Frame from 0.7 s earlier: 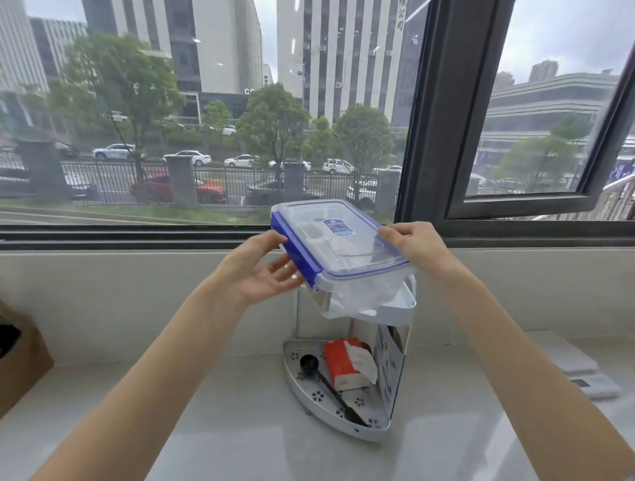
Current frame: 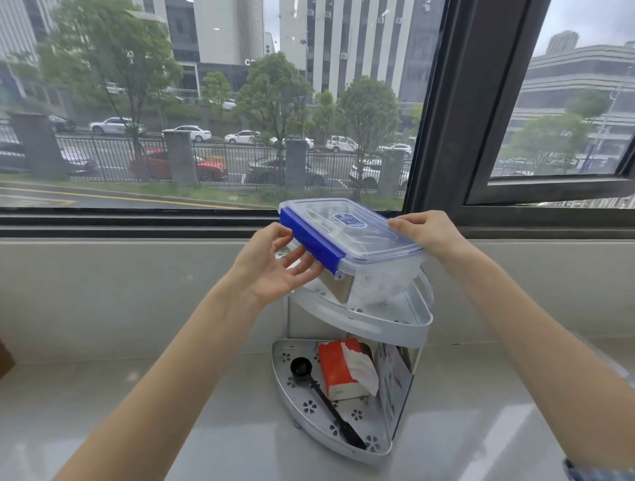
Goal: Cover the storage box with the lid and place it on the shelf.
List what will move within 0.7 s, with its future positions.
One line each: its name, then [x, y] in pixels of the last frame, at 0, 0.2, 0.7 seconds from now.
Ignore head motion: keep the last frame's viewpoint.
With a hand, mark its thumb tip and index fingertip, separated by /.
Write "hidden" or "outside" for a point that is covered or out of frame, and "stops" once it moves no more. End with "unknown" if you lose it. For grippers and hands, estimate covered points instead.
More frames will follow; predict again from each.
clear plastic storage box with blue-clip lid: [352, 248] [351, 252] [342, 262]
left hand: [301, 235]/[305, 229] [304, 245]/[307, 242] [299, 259]/[302, 254]
right hand: [387, 219]/[386, 223] [384, 222]/[382, 223] [379, 231]/[372, 231]

